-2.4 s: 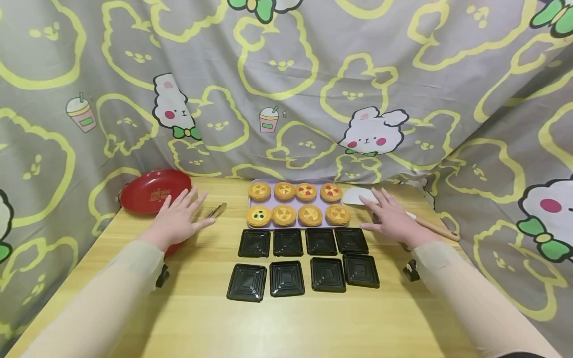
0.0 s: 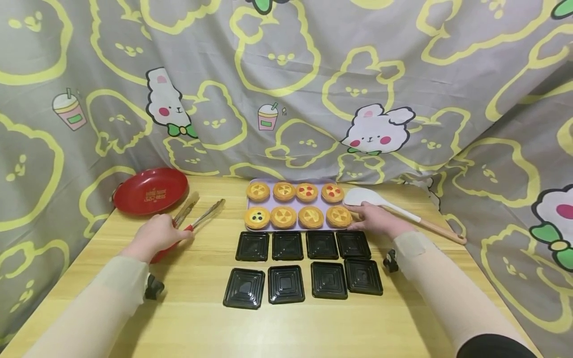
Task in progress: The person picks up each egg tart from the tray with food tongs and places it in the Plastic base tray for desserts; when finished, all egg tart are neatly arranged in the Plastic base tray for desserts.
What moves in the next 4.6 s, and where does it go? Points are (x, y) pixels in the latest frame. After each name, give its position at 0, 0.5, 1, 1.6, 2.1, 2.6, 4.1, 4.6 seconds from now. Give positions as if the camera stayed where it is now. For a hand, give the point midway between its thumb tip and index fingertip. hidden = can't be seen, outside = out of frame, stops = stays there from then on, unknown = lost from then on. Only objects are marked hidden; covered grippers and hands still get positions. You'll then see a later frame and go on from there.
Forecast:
metal food tongs with red handles: (184, 224) (208, 223) (219, 226) (223, 226) (222, 223) (216, 235) (206, 231) (242, 215)
egg tart with blueberries: (257, 217) (257, 217) (257, 217) (258, 217) (257, 214) (255, 226) (253, 245) (253, 245)
left hand: (181, 235) (208, 229) (219, 231) (222, 230) (220, 227) (214, 240) (204, 236) (237, 223)

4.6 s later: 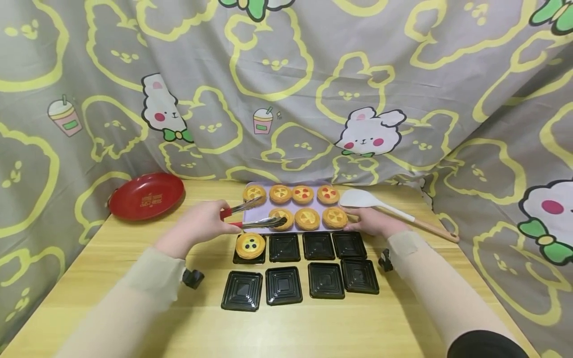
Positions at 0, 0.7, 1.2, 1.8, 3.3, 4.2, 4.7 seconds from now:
metal food tongs with red handles: (239, 217) (252, 222) (250, 222) (251, 236) (265, 215) (281, 218) (280, 218)
egg tart with yellow fruit: (281, 218) (281, 219) (280, 218) (286, 232) (285, 244) stops
left hand: (234, 225) (248, 230) (247, 228) (247, 243) (259, 226) (277, 228) (276, 227)

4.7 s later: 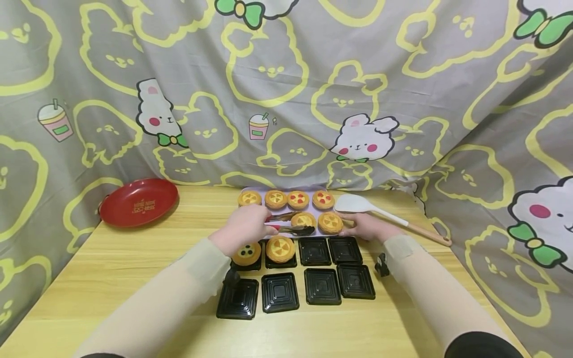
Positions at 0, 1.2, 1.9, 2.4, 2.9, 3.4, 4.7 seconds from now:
metal food tongs with red handles: (277, 223) (283, 245) (297, 217) (303, 220) (304, 221) (307, 222) (314, 237)
egg tart with yellow fruit: (304, 223) (315, 247) stops
egg tart with yellow fruit: (330, 223) (330, 223) (330, 223) (331, 222) (331, 222) (338, 222) (349, 249)
left hand: (272, 233) (279, 255) (292, 228) (297, 229) (298, 229) (306, 227) (312, 246)

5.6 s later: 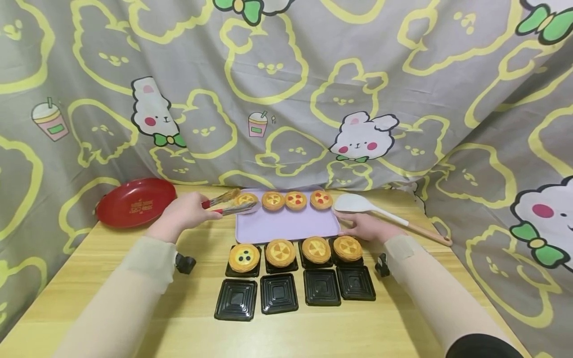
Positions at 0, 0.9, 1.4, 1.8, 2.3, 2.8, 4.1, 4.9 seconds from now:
metal food tongs with red handles: (218, 207) (219, 209) (220, 210) (220, 210) (214, 213) (197, 236) (177, 275) (243, 209)
egg tart with yellow fruit: (246, 201) (248, 201) (248, 202) (248, 202) (245, 202) (241, 223) (239, 297) (239, 297)
left hand: (214, 216) (218, 211) (219, 212) (217, 211) (212, 214) (192, 240) (173, 278) (240, 211)
right hand: (338, 224) (336, 226) (337, 232) stops

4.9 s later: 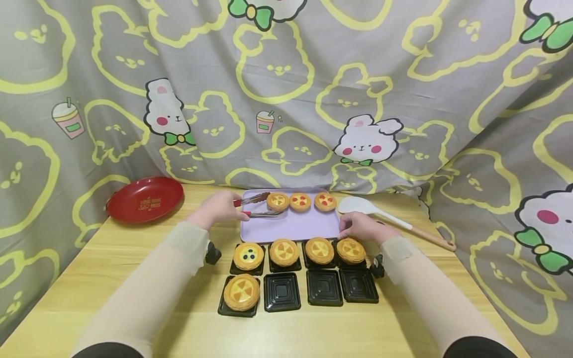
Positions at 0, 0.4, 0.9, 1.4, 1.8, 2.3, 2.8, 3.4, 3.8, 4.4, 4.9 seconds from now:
metal food tongs with red handles: (248, 208) (251, 206) (250, 207) (250, 211) (238, 238) (239, 279) (241, 281) (241, 208) (264, 203) (277, 205) (284, 204)
egg tart with yellow fruit: (278, 202) (278, 202) (279, 202) (284, 206) (281, 236) (283, 282) (284, 287) stops
egg tart with red berries: (300, 202) (300, 202) (300, 202) (300, 202) (300, 202) (300, 202) (300, 202) (300, 202) (300, 202) (302, 201) (313, 199)
left hand: (244, 210) (249, 207) (249, 209) (248, 214) (236, 242) (236, 282) (239, 285) (241, 213) (259, 209) (274, 209) (282, 208)

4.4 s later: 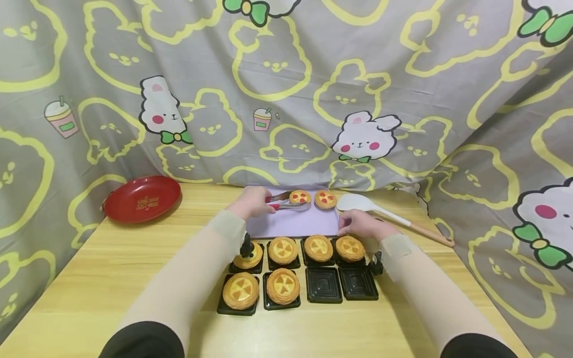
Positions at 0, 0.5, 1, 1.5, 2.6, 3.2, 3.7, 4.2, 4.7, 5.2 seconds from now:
metal food tongs with red handles: (275, 203) (282, 202) (282, 233) (283, 268) (288, 195) (299, 201) (297, 200) (306, 239) (316, 258) (319, 261)
egg tart with red berries: (300, 199) (312, 197) (324, 235) (323, 277) stops
egg tart with red berries: (326, 200) (326, 200) (326, 200) (326, 200) (326, 200) (326, 199) (331, 196) (356, 248) (363, 273) (361, 276)
left hand: (272, 208) (280, 206) (281, 237) (283, 270) (286, 198) (297, 202) (295, 201) (305, 240) (318, 261) (319, 267)

